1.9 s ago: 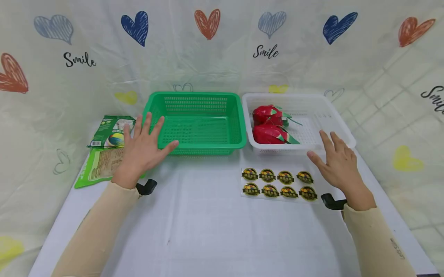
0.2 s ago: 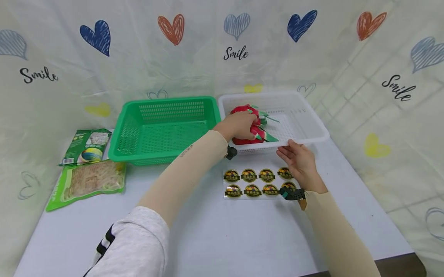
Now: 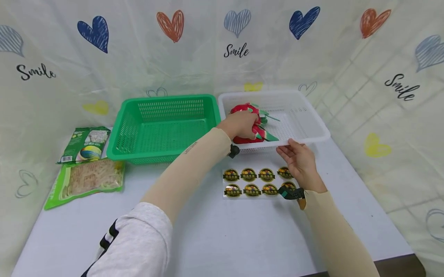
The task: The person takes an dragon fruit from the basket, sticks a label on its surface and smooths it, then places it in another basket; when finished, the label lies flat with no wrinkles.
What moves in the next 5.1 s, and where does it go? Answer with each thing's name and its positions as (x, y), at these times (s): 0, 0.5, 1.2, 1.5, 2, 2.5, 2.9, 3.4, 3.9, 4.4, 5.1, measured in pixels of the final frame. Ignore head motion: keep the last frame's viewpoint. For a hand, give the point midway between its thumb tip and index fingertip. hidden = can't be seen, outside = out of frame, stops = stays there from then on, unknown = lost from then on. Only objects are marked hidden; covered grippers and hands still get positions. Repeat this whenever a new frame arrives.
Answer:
red dragon fruit: (253, 135) (254, 136) (254, 134) (257, 131) (259, 125) (250, 135) (226, 164) (204, 203) (208, 212) (213, 214) (213, 211)
left hand: (262, 131) (265, 133) (263, 133) (267, 128) (269, 121) (257, 131) (234, 162) (211, 200) (216, 212) (222, 215) (222, 211)

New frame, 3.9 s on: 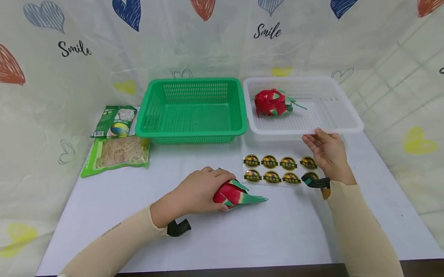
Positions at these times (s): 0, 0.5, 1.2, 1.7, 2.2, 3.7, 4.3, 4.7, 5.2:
left hand: (237, 194) (242, 198) (242, 195) (240, 193) (239, 192) (257, 155) (258, 157) stops
right hand: (325, 128) (325, 127) (325, 127) (325, 127) (325, 127) (276, 151) (266, 158) stops

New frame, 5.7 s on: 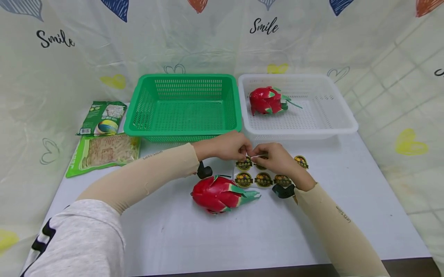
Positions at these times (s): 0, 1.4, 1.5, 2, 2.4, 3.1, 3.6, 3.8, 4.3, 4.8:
round black and gold label: (243, 162) (225, 155) (220, 159) (209, 196) (209, 202) (209, 201) (208, 202) (208, 201) stops
sheet of round labels: (271, 172) (270, 175) (270, 175) (265, 183) stops
left hand: (253, 158) (231, 149) (227, 152) (216, 187) (216, 192) (209, 196) (210, 196) (210, 195) (212, 198) (211, 201)
right hand: (257, 159) (258, 160) (258, 159) (248, 166) (229, 195) (225, 201) (228, 203) (228, 202) (230, 195) (230, 203)

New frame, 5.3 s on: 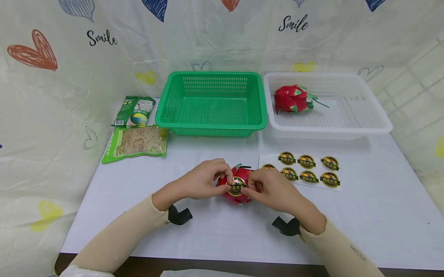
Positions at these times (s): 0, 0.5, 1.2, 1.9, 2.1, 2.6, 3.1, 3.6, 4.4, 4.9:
red dragon fruit: (237, 185) (247, 186) (250, 186) (241, 182) (231, 176) (213, 168) (218, 175) (219, 177) (207, 142) (205, 107)
round black and gold label: (236, 187) (239, 191) (240, 190) (232, 185) (221, 178) (200, 169) (206, 176) (207, 178) (193, 141) (194, 103)
sheet of round labels: (298, 168) (298, 168) (298, 168) (298, 168) (302, 164) (281, 164) (281, 170) (283, 172) (288, 168) (288, 168)
left hand: (236, 186) (255, 187) (256, 187) (246, 184) (236, 178) (218, 169) (223, 177) (225, 178) (211, 140) (211, 103)
right hand: (256, 193) (262, 177) (262, 134) (260, 129) (260, 129) (261, 129) (260, 130) (260, 133) (261, 129) (260, 126)

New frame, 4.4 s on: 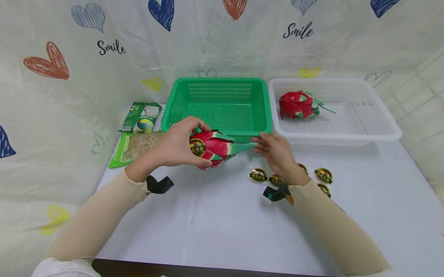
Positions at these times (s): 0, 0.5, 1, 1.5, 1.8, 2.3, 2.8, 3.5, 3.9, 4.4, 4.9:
red dragon fruit: (211, 148) (210, 114) (216, 103) (221, 104) stops
round black and gold label: (197, 148) (198, 110) (210, 97) (214, 98) (218, 97) (219, 100) (218, 100) stops
left hand: (215, 147) (216, 110) (223, 99) (226, 99) (230, 96) (231, 96) (241, 91) (283, 101) (302, 93) (311, 100) (312, 100)
right hand: (266, 135) (264, 133) (265, 133) (264, 134) (264, 134) (273, 139) (310, 147) (346, 138) stops

